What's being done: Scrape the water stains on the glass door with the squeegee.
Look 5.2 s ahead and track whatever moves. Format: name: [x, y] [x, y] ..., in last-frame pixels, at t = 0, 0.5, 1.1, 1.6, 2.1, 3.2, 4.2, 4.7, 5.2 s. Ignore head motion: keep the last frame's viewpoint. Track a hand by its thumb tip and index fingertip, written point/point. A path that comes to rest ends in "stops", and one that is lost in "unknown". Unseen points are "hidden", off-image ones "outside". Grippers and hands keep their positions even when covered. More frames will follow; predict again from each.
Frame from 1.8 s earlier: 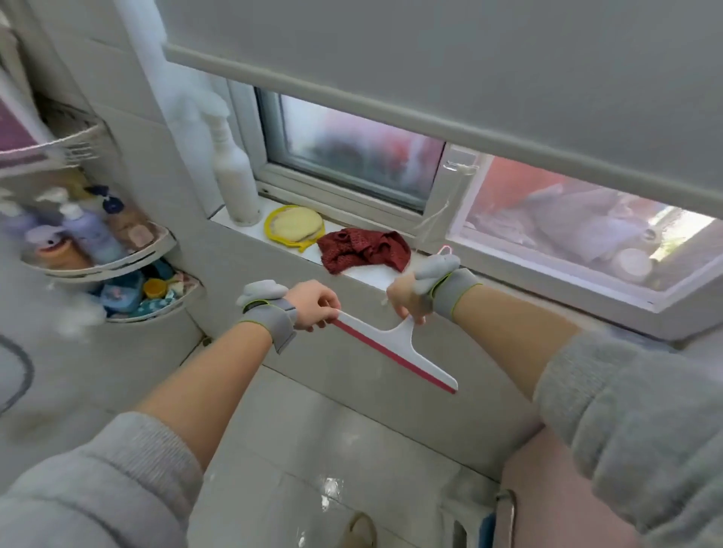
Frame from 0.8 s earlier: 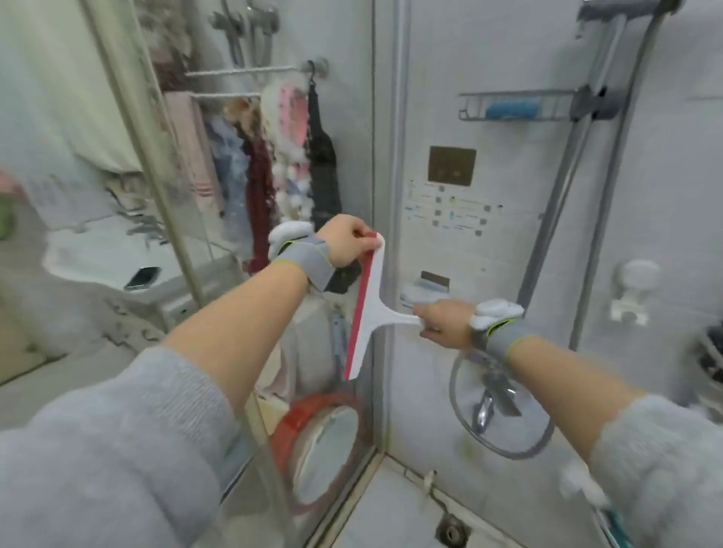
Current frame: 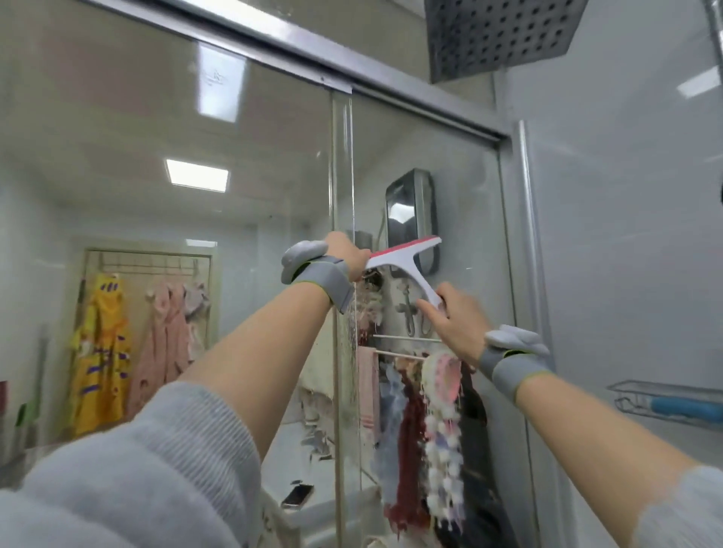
white squeegee with red blade: [404, 259] [438, 208] [417, 135] [406, 122] [416, 247] outside [480, 315] [482, 184] [473, 148]
left hand: [366, 253]/[358, 270] [358, 201]/[355, 215] [354, 175]/[347, 187] [340, 178]/[334, 187] [342, 287]/[334, 300] outside [423, 356]/[422, 372] [434, 221]/[424, 232] [435, 191]/[429, 201]
right hand: [415, 303]/[433, 311] [440, 235]/[448, 239] [417, 152]/[417, 143] [406, 145]/[407, 132] [420, 278]/[417, 258] outside [491, 346]/[485, 326] [493, 200]/[482, 200] [480, 163]/[475, 153]

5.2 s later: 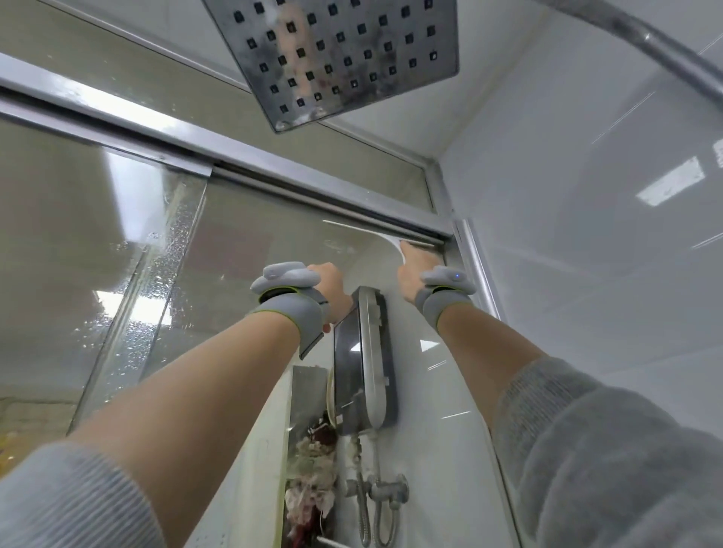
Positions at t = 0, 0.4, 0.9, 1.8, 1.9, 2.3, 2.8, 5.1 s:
white squeegee with red blade: [396, 242] [405, 244] [415, 291] outside outside hidden hidden [362, 244]
left hand: [341, 298]/[333, 313] [349, 298]/[342, 312] [341, 345]/[336, 359] unknown
right hand: [407, 259]/[403, 249] [417, 268]/[411, 254] [434, 329]/[418, 310] outside outside unknown

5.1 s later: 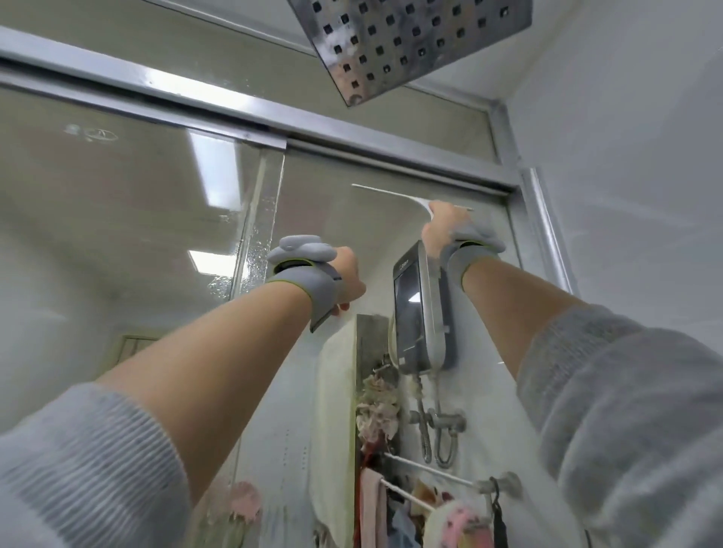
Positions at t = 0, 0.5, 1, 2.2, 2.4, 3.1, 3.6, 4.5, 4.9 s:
white squeegee with red blade: [425, 203] [410, 180] [381, 265] outside outside hidden hidden hidden outside
right hand: [436, 222]/[435, 216] [415, 202]/[417, 196] [401, 304]/[385, 270] unknown

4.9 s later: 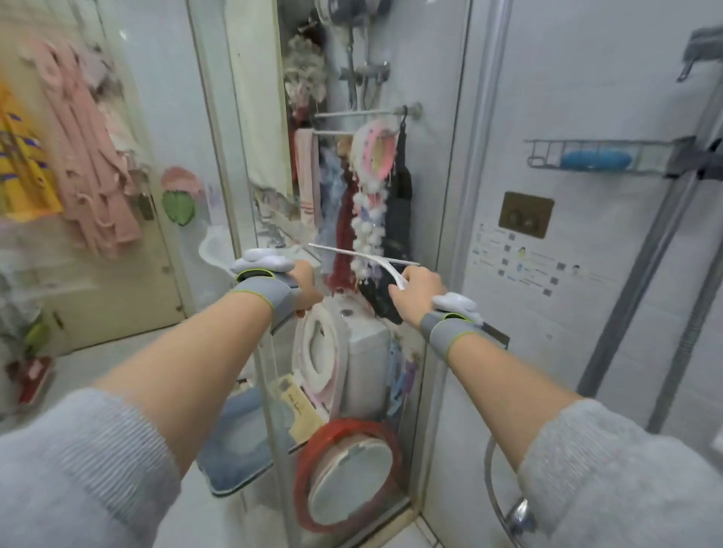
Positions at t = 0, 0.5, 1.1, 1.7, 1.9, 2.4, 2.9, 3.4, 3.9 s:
white squeegee with red blade: [384, 263] outside outside outside outside outside [324, 167] [330, 291] [329, 321]
left hand: [316, 293]/[301, 311] [211, 38]/[199, 65] outside outside outside [201, 107]/[192, 133] [263, 251]/[251, 272] [282, 363]/[276, 380] [289, 415]/[284, 430]
right hand: [393, 285]/[399, 290] outside outside outside outside [320, 59]/[323, 26] [335, 216]/[327, 185] [341, 334]/[332, 305] [338, 365]/[332, 338]

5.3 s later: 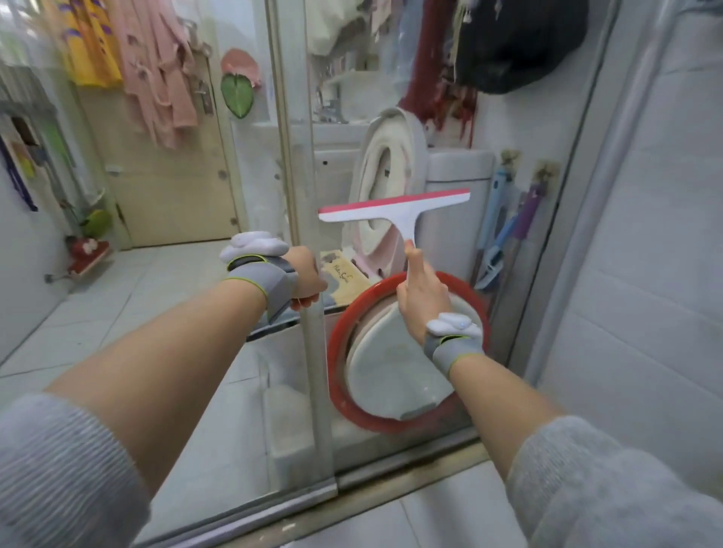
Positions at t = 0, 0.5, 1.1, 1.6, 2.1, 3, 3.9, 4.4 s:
white squeegee with red blade: [403, 217] [395, 335] [388, 425] [461, 459] [496, 478] outside [543, 106] [497, 271]
left hand: [319, 279]/[311, 301] [330, 401]/[325, 422] [330, 475]/[328, 496] [360, 463]/[359, 486] [397, 449]/[385, 472] [453, 163]/[441, 188] [455, 249]/[447, 265] [423, 376]/[416, 392]
right hand: [407, 281]/[405, 238] [403, 389]/[398, 351] [400, 479]/[392, 442] [476, 500]/[470, 477] [516, 511]/[510, 497] [615, 34]/outside [543, 166]/[553, 147] [497, 317]/[508, 301]

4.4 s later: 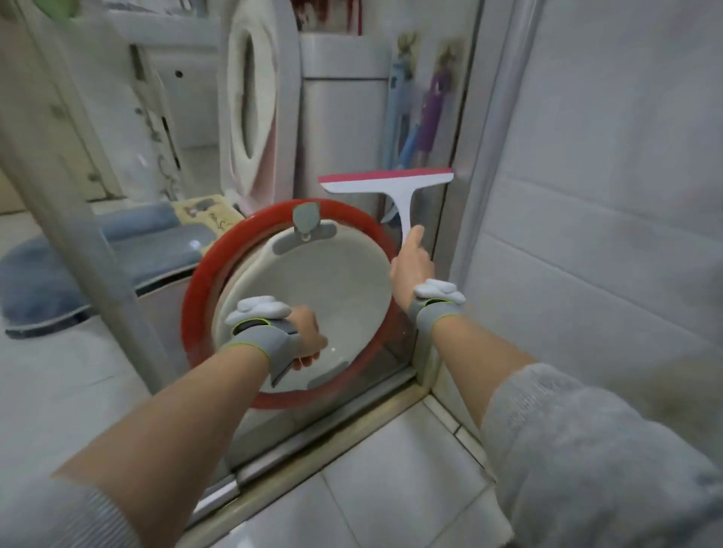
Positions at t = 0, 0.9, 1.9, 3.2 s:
white squeegee with red blade: [401, 192] [380, 342] [291, 424] outside
left hand: [318, 337]/[311, 358] [325, 450]/[322, 469] [241, 498]/[236, 526] [197, 297]/[181, 329]
right hand: [404, 250]/[417, 230] [380, 394]/[389, 375] [280, 484]/[289, 469] [328, 71]/[337, 43]

